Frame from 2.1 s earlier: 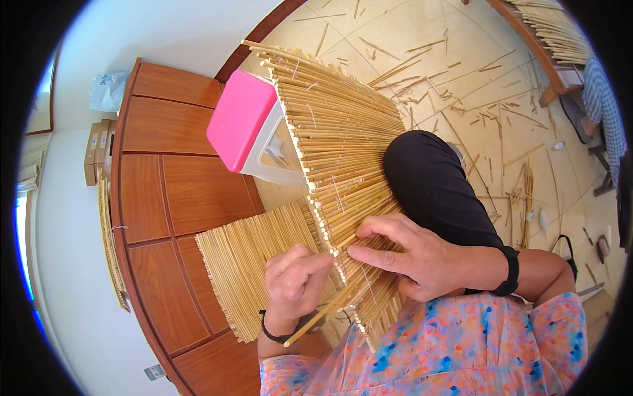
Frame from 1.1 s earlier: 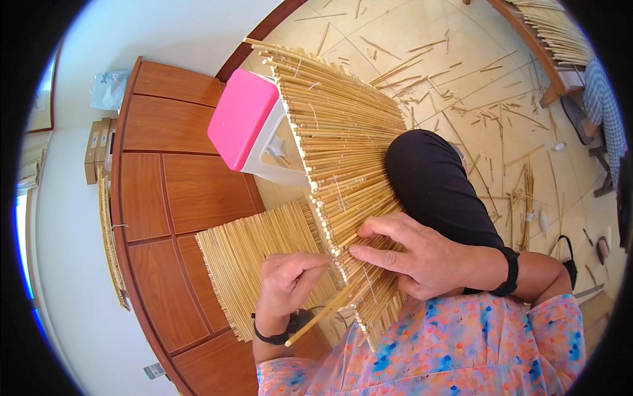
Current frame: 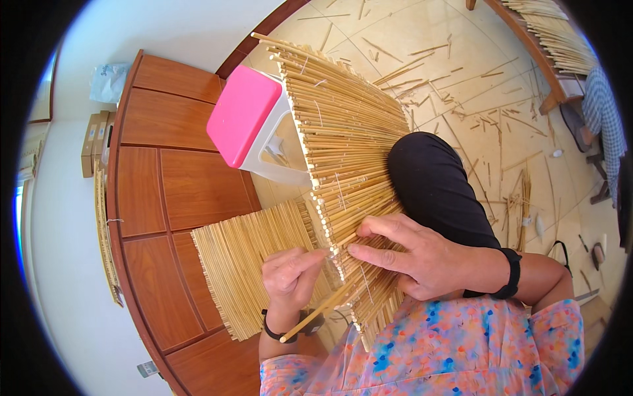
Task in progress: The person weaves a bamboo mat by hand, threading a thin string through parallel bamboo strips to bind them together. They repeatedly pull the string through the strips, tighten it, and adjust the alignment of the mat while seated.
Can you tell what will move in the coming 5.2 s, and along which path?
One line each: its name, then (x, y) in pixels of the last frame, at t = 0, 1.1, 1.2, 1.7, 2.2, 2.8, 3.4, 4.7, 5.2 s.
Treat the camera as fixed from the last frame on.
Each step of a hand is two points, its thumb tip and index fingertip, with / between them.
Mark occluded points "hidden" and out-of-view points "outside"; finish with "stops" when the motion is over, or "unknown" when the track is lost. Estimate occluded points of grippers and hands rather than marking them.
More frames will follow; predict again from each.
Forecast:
woven bamboo mat: (346, 172) (352, 174) (354, 175) (347, 186) (238, 174) (291, 168) (299, 166) (265, 183) (273, 182)
thin white string: (330, 252) hidden hidden hidden (329, 256) (356, 234) hidden (322, 265) (325, 284)
long thin bamboo strip: hidden hidden hidden hidden hidden hidden hidden (447, 169) (466, 155)
left hand: (320, 255)/(324, 251) (297, 230)/(292, 220) (271, 185)/(279, 172) (301, 167)/(314, 143) (231, 249)/(228, 232) (309, 237)/(308, 230) (296, 255)/(310, 247) (277, 265)/(288, 255) (287, 272)/(303, 261)
right hand: (400, 272)/(349, 252) (401, 272)/(353, 248) (402, 272)/(355, 246) (400, 281)/(364, 266) (427, 255)/(406, 240) (500, 174)/(493, 154) (491, 158)/(486, 152) (488, 201)/(494, 195) (499, 203)/(501, 204)

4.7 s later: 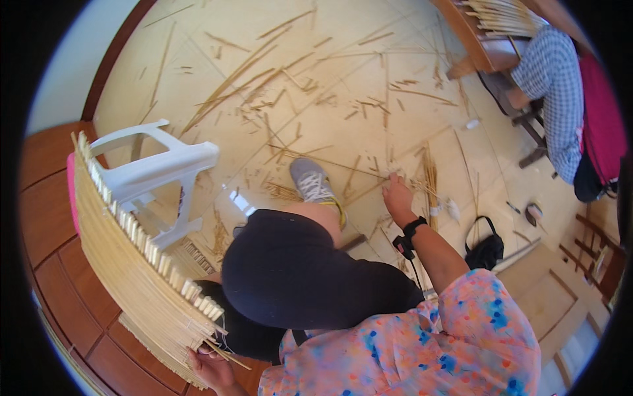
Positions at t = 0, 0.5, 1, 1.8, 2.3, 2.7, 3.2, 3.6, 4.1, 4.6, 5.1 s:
woven bamboo mat: (136, 277) (142, 272) (149, 273) (150, 275) (141, 271) (132, 268) (119, 268) (114, 263) (115, 260) (110, 266) (106, 259)
thin white string: (220, 331) (228, 353) (232, 360) hidden hidden hidden hidden hidden (215, 328) (211, 332) (204, 329)
long thin bamboo strip: (326, 162) (349, 148) stops
short bamboo piece: hidden hidden hidden hidden (359, 114) (359, 114) (390, 119) (390, 128) (396, 222) hidden hidden
left hand: (185, 347)/(187, 336) (195, 351)/(200, 340) (199, 354)/(207, 343) (203, 354)/(223, 354) (200, 353)/(218, 352) (195, 353)/(213, 352) (193, 350)/(210, 351) (189, 348)/(202, 345) (182, 353)/(192, 341) (178, 353)/(186, 339) (175, 346)/(181, 330)
right hand: (383, 188)/(390, 180) (398, 187)/(401, 186) (339, 151)/(338, 148) (352, 123)/(355, 117) (357, 132)/(359, 128) (368, 131)/(368, 123) (387, 134)/(391, 117) (394, 135)/(397, 127) (399, 227)/(398, 225) (393, 244)/(393, 245) (390, 266)/(392, 267)

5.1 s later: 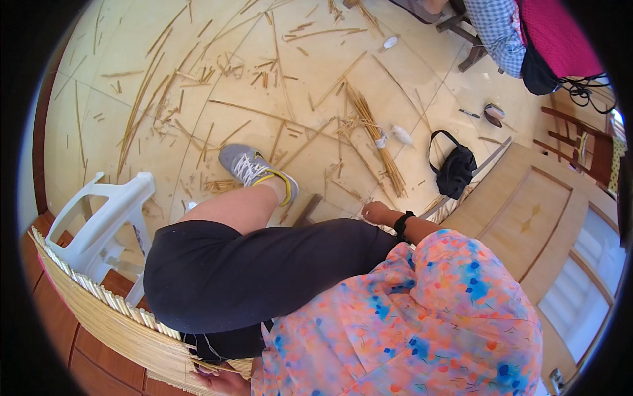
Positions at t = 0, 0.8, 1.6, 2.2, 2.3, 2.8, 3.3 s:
woven bamboo mat: (104, 325) (102, 322) (99, 324) (122, 326) (126, 321) (124, 301) (114, 324)
thin white string: (210, 347) (208, 349) (206, 352) (208, 336) (209, 330) (210, 330) (194, 333)
short bamboo stick: hidden (372, 206) (371, 203) (332, 174) (315, 172) (273, 169) (367, 204)
left hand: (193, 374)/(191, 358) (190, 379)/(189, 357) (186, 372)/(184, 361) (192, 370)/(195, 361) (192, 368)/(198, 360) (189, 359)/(188, 349) (180, 367)/(187, 362)
right hand: (362, 215)/(364, 215) (374, 208)/(375, 210) (371, 205)/(373, 207) (329, 161)/(330, 163) (314, 161)/(315, 162) (273, 162)/(263, 153) (369, 206)/(368, 204)

